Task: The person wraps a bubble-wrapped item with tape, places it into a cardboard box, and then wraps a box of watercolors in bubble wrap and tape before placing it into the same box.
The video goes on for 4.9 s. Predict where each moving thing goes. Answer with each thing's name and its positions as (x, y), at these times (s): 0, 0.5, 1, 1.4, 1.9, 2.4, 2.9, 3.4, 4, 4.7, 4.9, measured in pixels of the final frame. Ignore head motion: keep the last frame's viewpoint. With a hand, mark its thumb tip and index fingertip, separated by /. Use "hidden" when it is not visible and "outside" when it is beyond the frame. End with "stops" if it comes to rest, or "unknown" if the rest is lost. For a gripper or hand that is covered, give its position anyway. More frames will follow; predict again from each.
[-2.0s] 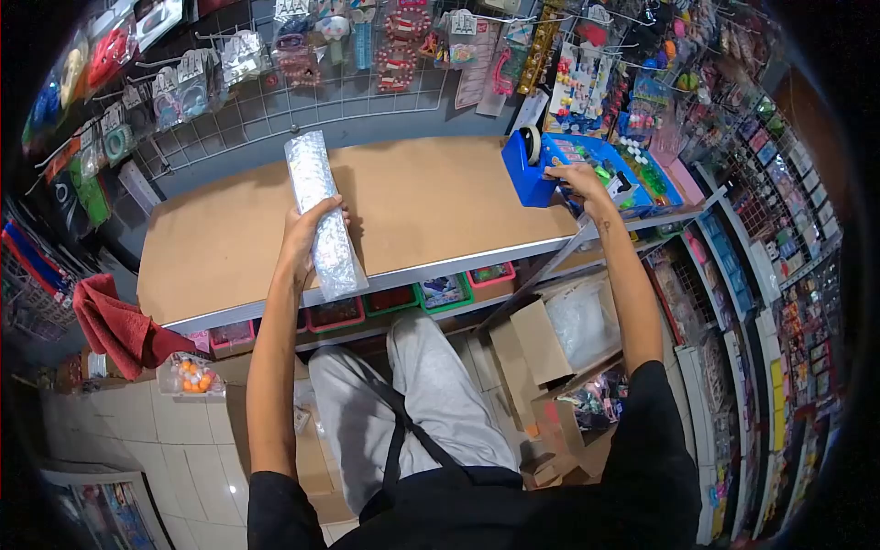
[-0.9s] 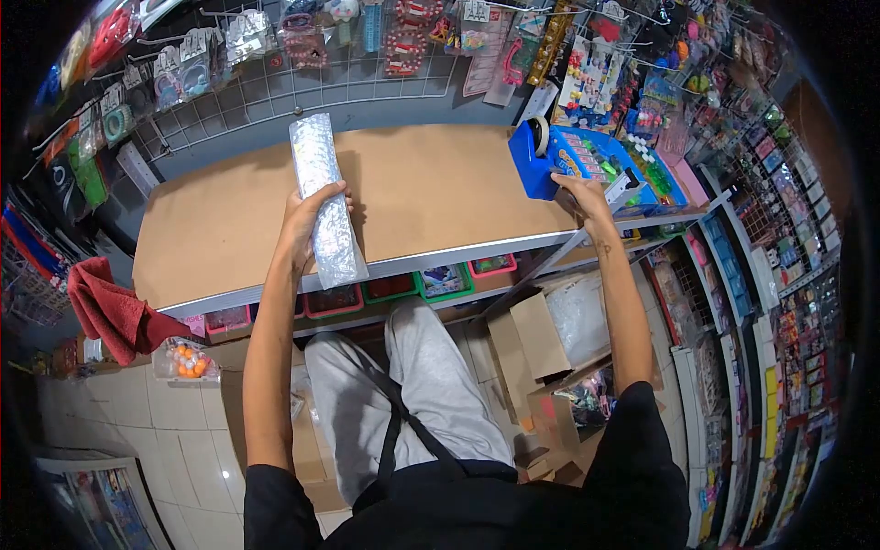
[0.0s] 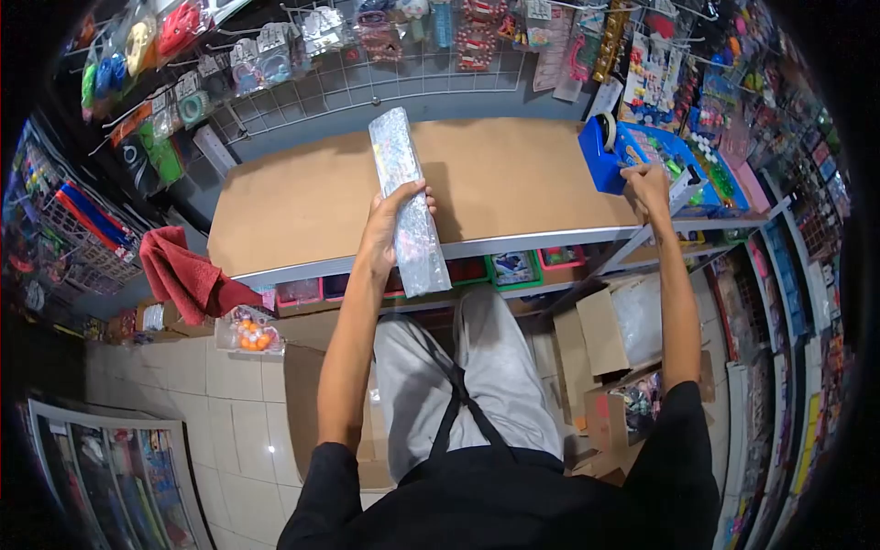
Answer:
long bubble-wrapped item: (408, 202) (450, 250) (456, 269) (457, 276) (450, 281) (450, 284) (453, 291) (456, 269) (440, 214) stops
left hand: (420, 182)/(422, 184) (466, 234)/(465, 233) (476, 256)/(470, 254) (475, 264)/(471, 266) (472, 271)/(470, 269) (468, 279)/(467, 272) (456, 276)/(463, 266) (465, 243)/(474, 250) (428, 260)/(417, 215) (438, 278)/(445, 254) (438, 277)/(446, 258)
right hand: (624, 172)/(627, 173) (593, 199)/(591, 195) (504, 267)/(498, 260) (496, 283)/(491, 275) (487, 283)/(488, 278) (485, 285)/(488, 277) (497, 289)/(494, 284) (502, 321)/(482, 325) (478, 247)/(465, 239) (479, 273)/(478, 261) (475, 272)/(477, 265)

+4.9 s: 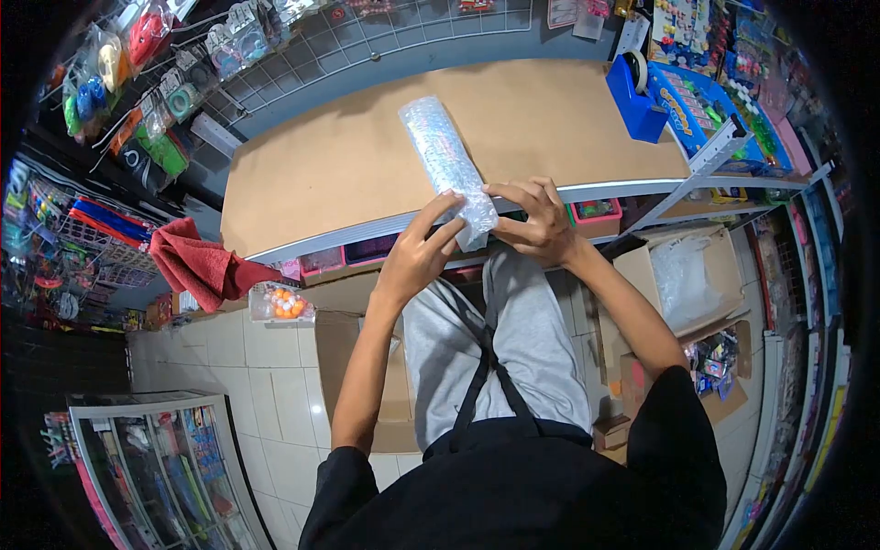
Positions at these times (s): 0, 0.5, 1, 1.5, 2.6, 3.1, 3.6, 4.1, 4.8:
left hand: (453, 241)/(460, 221) (452, 239)/(456, 225) (463, 227)/(464, 207) (451, 241)/(460, 209) (455, 234)/(442, 203) (443, 225)/(442, 209) (456, 222)/(458, 202) (472, 246)/(479, 210) (472, 238)/(481, 212)
right hand: (495, 234)/(496, 227) (496, 234)/(491, 224) (499, 234)/(495, 224) (484, 250)/(494, 225) (481, 234)/(466, 222) (482, 234)/(470, 221) (498, 228)/(488, 211) (492, 217)/(494, 192) (501, 222)/(500, 201)

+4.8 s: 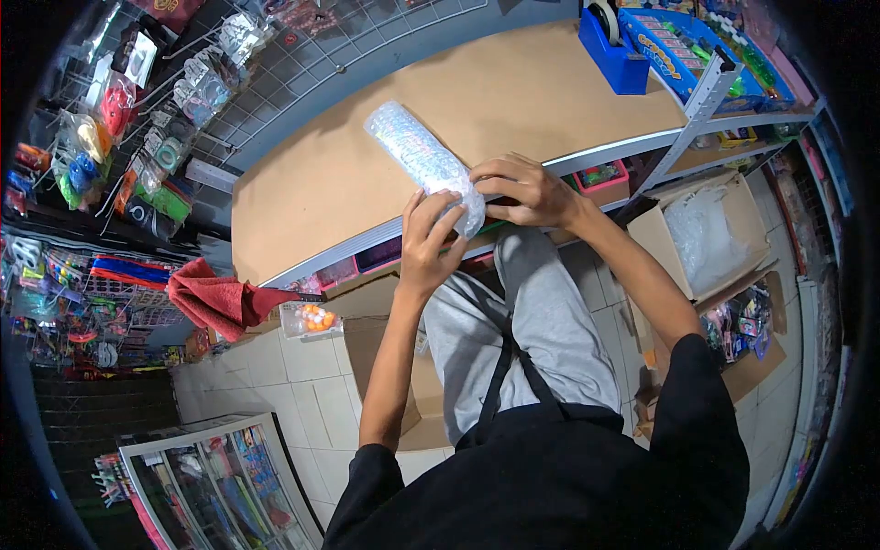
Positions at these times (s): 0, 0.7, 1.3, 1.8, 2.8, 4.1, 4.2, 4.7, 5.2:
left hand: (462, 232)/(463, 205) (464, 209)/(450, 196) (465, 233)/(465, 215) (433, 200)/(444, 178) (412, 208)/(427, 181) (448, 230)/(443, 209) (451, 228)/(443, 209) (449, 227)/(439, 206) (445, 232)/(445, 207)
right hand: (489, 211)/(480, 190) (493, 217)/(480, 198) (491, 209)/(473, 195) (474, 188)/(459, 169) (464, 199)/(450, 192) (483, 221)/(469, 199) (484, 221)/(469, 201) (485, 221)/(474, 209) (485, 231)/(477, 221)

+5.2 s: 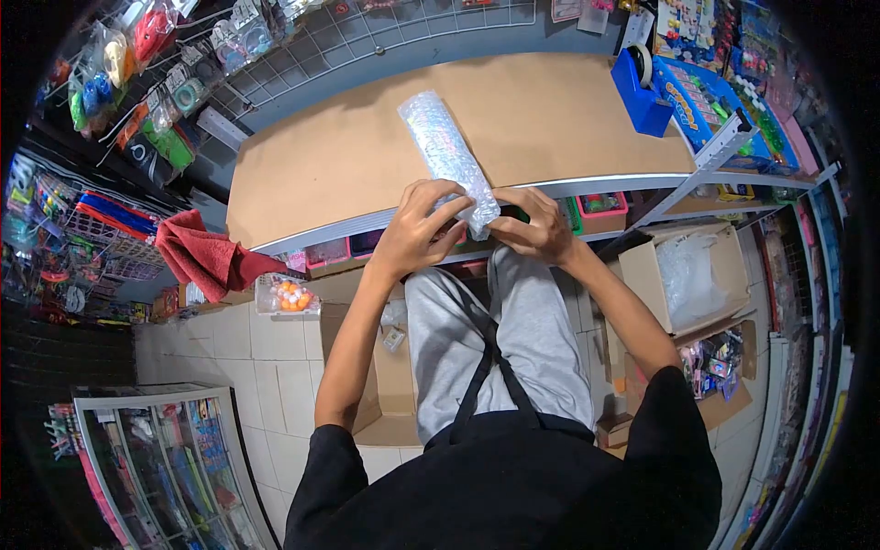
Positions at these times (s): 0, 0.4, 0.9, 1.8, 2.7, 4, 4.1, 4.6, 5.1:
long bubble-wrapped item: (448, 161) (449, 160) (444, 158) (439, 148) (440, 149) (436, 142) stops
left hand: (460, 226)/(468, 201) (468, 222)/(471, 204) (471, 232)/(476, 209) (471, 203)/(462, 195) (464, 182)/(458, 174) (465, 205)/(459, 193) (464, 202)/(458, 192) (460, 193)/(438, 182) (462, 198)/(456, 175)
right hand: (497, 232)/(493, 221) (499, 229)/(500, 215) (502, 222)/(493, 209) (487, 201)/(486, 188) (476, 188)/(475, 175) (474, 196)/(479, 181) (473, 192)/(480, 177) (466, 186)/(474, 173) (468, 174)/(475, 164)

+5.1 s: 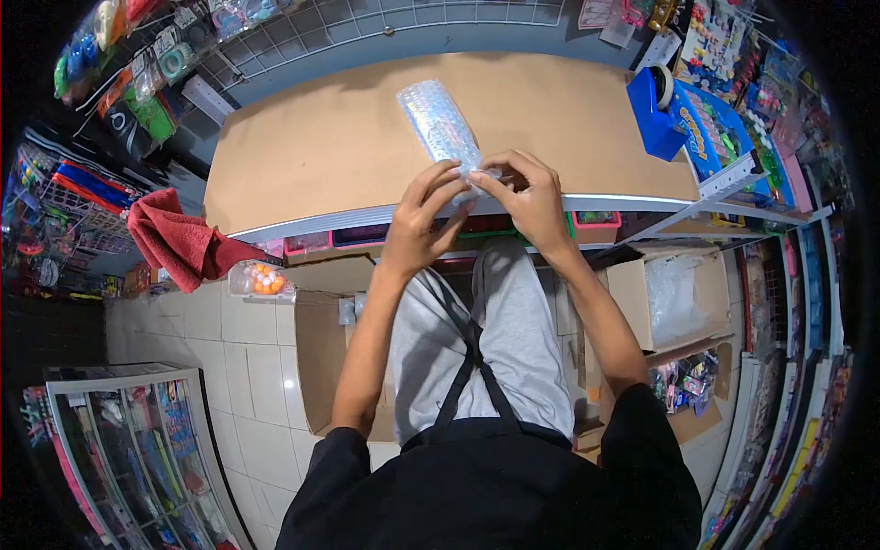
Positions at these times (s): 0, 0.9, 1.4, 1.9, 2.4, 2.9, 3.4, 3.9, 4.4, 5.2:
left hand: (467, 204)/(466, 179) (473, 205)/(473, 181) (475, 217)/(484, 194) (479, 203)/(476, 185) (480, 212)/(481, 193) (480, 219)/(484, 196) (480, 201)/(477, 186) (476, 194)/(466, 175) (469, 186)/(462, 182) (466, 171)/(459, 159)
right hand: (477, 178)/(485, 169) (504, 187)/(495, 177) (509, 221)/(497, 196) (498, 213)/(506, 197) (514, 194)/(517, 184) (509, 203)/(508, 188) (505, 223)/(507, 201) (498, 193)/(503, 179) (485, 182)/(491, 177) (479, 157)/(494, 146)

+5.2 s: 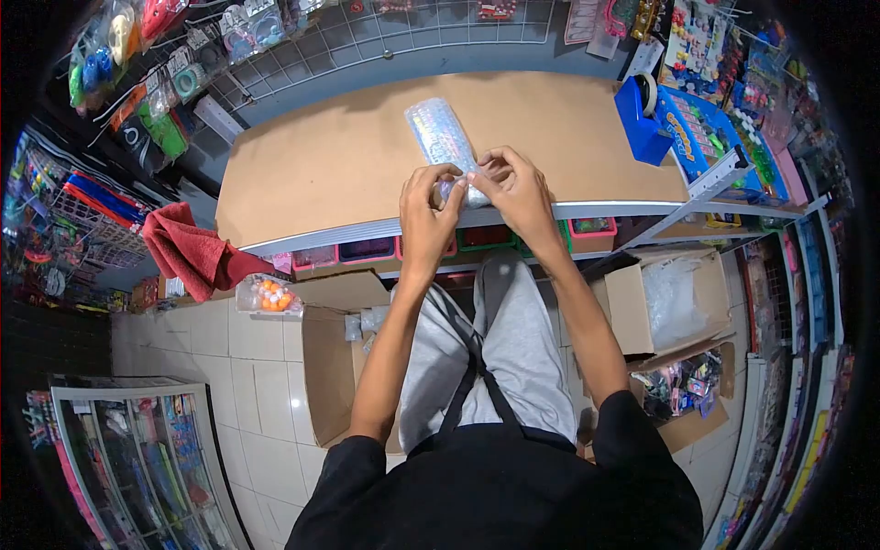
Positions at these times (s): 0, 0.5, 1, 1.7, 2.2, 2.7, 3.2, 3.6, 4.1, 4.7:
left hand: (462, 185)/(455, 174) (465, 216)/(463, 180) stops
right hand: (474, 171)/(488, 160) (468, 173)/(479, 169) (665, 110)/(664, 117) (661, 121)/(662, 132) (664, 135)/(670, 151) (662, 141)/(664, 153) (659, 154)/(665, 162) (563, 161)/(561, 156) (472, 164)/(470, 170) (463, 174)/(466, 172)

